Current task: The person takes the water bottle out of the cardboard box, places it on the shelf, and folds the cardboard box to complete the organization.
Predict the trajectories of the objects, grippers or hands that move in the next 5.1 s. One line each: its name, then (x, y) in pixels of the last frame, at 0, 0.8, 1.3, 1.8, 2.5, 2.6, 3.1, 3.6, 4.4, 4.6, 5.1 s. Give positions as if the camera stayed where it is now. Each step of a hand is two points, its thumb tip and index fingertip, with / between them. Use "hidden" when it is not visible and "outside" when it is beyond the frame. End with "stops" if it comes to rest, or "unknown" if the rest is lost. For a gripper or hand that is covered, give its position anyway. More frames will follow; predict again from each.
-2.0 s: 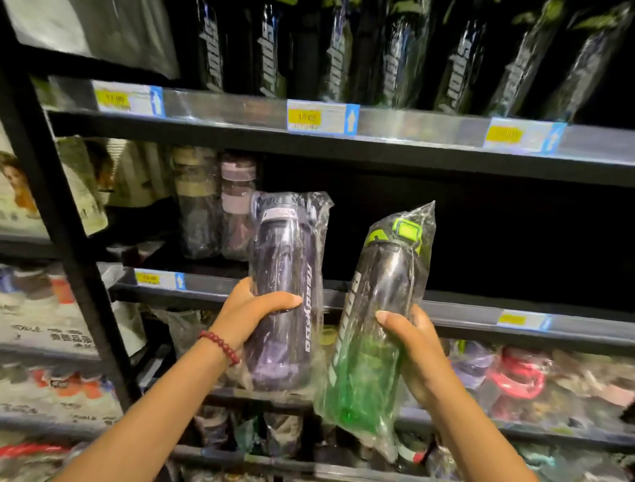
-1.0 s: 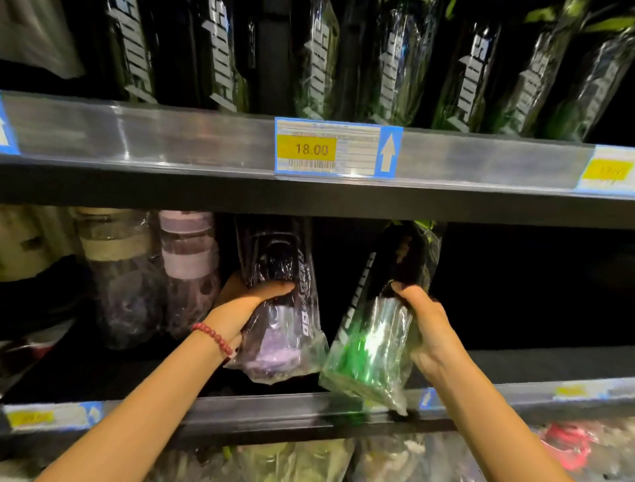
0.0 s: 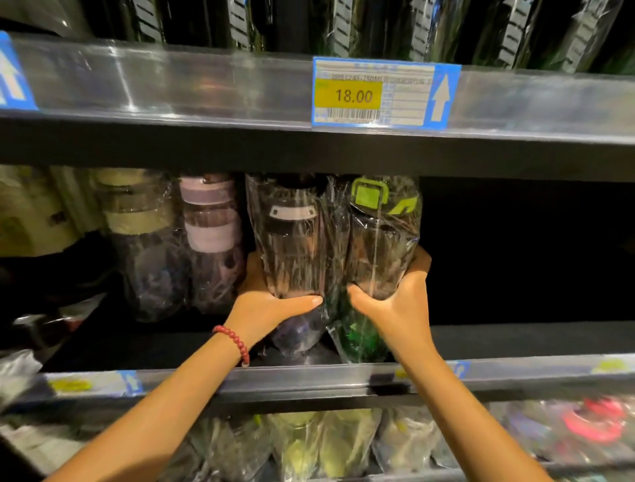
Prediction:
smoky purple bottle in plastic wrap: (293, 266) (291, 259) (290, 242) (290, 238) stops
green bottle with lime lid in plastic wrap: (375, 266) (371, 265) (363, 245) (365, 244) (359, 236) (358, 236) (360, 225) stops
left hand: (317, 294)/(302, 298) (307, 303)/(271, 303) (303, 287)/(283, 247) (305, 294)/(269, 255) (300, 284)/(264, 245) (305, 284)/(268, 248) (299, 405)/(253, 354) outside unknown
right hand: (349, 285)/(395, 270) (340, 317)/(369, 307) (334, 282)/(379, 258) (340, 293)/(375, 257) (334, 285)/(368, 254) (336, 285)/(372, 254) (345, 406)/(345, 347) outside unknown

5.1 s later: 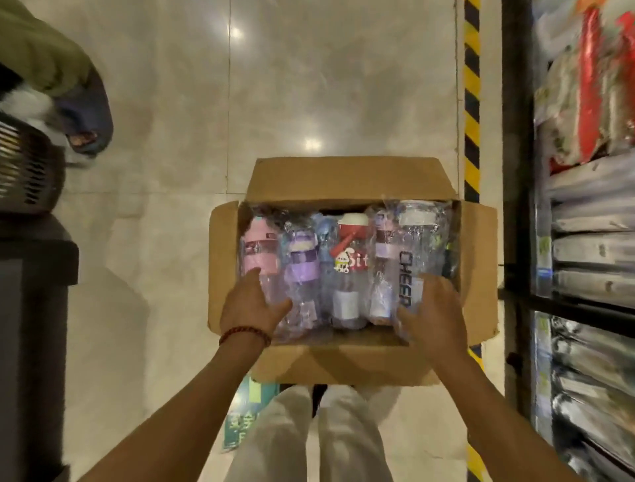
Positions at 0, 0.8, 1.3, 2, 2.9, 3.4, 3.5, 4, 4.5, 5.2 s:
pink bottle with blue strap in plastic wrap: (262, 266) (271, 286) (306, 260) hidden hidden hidden hidden hidden hidden hidden
clear CHEER bottle with white lid in plastic wrap: (417, 266) (417, 272) (514, 281) hidden hidden hidden hidden hidden hidden hidden
left hand: (293, 298)/(259, 269) (292, 288)/(257, 282) (351, 282)/(307, 225) unknown
right hand: (396, 305)/(419, 279) (390, 278)/(424, 272) (468, 293)/(521, 272) unknown

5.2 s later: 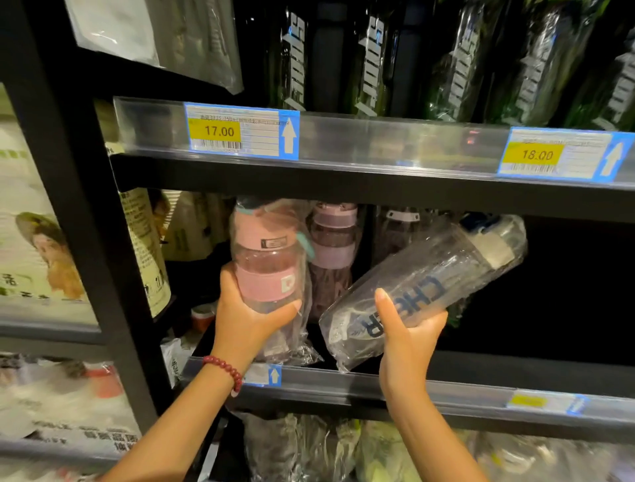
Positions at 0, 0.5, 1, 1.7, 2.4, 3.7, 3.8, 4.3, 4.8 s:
pink bottle with blue strap in plastic wrap: (270, 283) (274, 291) (269, 290) (270, 292) (261, 283) (249, 277) (249, 277) (249, 277) hidden
clear CHEER bottle with white lid in plastic wrap: (417, 293) (351, 290) (349, 288) (352, 287) (342, 282) (319, 277) (319, 277) (319, 277) hidden
left hand: (297, 302)/(254, 264) (297, 319)/(261, 276) (279, 332)/(274, 286) (301, 316)/(233, 266) (278, 311)/(249, 280) (276, 335)/(224, 295) (279, 368)/(231, 325) outside unknown
right hand: (378, 290)/(417, 284) (308, 318)/(356, 294) (324, 333)/(359, 312) (324, 330)/(360, 308) (319, 334)/(350, 320) (329, 334)/(353, 304) (343, 354)/(361, 306) outside unknown

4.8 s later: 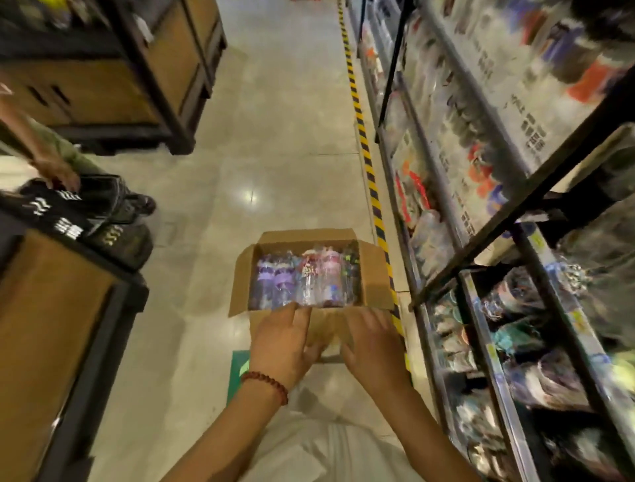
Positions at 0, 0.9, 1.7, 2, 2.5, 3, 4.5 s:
tall clear bottle with lavender lid and band: (264, 281) (264, 281) (264, 281) (266, 281) (268, 283) (270, 279) (303, 88)
small purple bottle with strap and flower band: (284, 283) (284, 283) (284, 285) (285, 284) (287, 285) (291, 283) (376, 135)
left hand: (315, 372)/(304, 330) (273, 246)/(267, 237) (273, 285)/(257, 282) (272, 280)/(255, 282) (274, 280)/(260, 285) (281, 277)/(264, 278) (318, 88)/(315, 87)
right hand: (341, 356)/(345, 328) (289, 254)/(294, 245) (276, 290)/(288, 284) (274, 287)/(289, 284) (278, 290)/(290, 279) (282, 287)/(291, 277) (350, 122)/(385, 127)

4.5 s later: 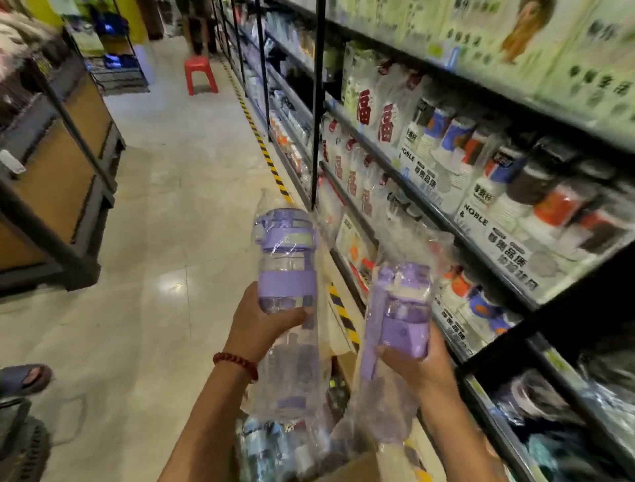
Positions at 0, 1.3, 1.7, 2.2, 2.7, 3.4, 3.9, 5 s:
tall clear bottle with lavender lid and band: (289, 310) outside hidden outside outside outside hidden outside
left hand: (313, 311)/(300, 294) outside unknown

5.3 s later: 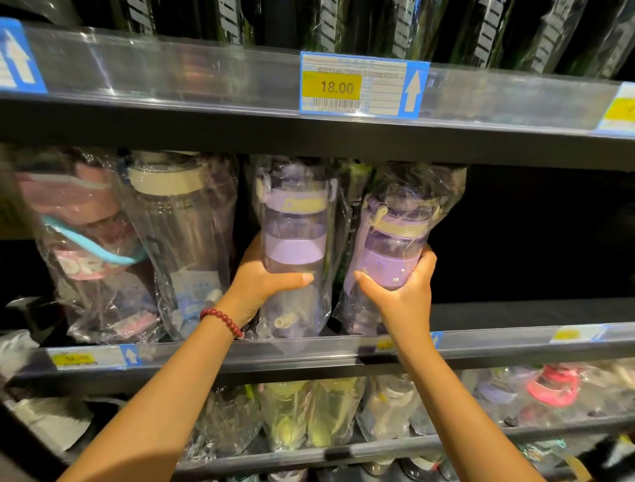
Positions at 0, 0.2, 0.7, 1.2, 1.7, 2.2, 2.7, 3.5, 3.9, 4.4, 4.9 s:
tall clear bottle with lavender lid and band: (295, 256) (294, 258) (291, 261) (287, 259) (276, 253) (276, 255) (296, 266) hidden hidden hidden hidden
small purple bottle with strap and flower band: (387, 263) (384, 263) (383, 265) (372, 264) (352, 261) (355, 264) (368, 267) hidden hidden hidden hidden
left hand: (310, 281)/(299, 245) (307, 290)/(298, 245) (303, 291)/(277, 256) (312, 305)/(269, 271) (302, 298)/(258, 274) (303, 299)/(254, 274) (318, 411)/(256, 366) unknown
right hand: (356, 272)/(405, 239) (352, 272)/(402, 238) (357, 308)/(384, 267) (348, 309)/(371, 280) (333, 305)/(360, 290) (332, 304)/(361, 282) (370, 377)/(376, 321) outside unknown

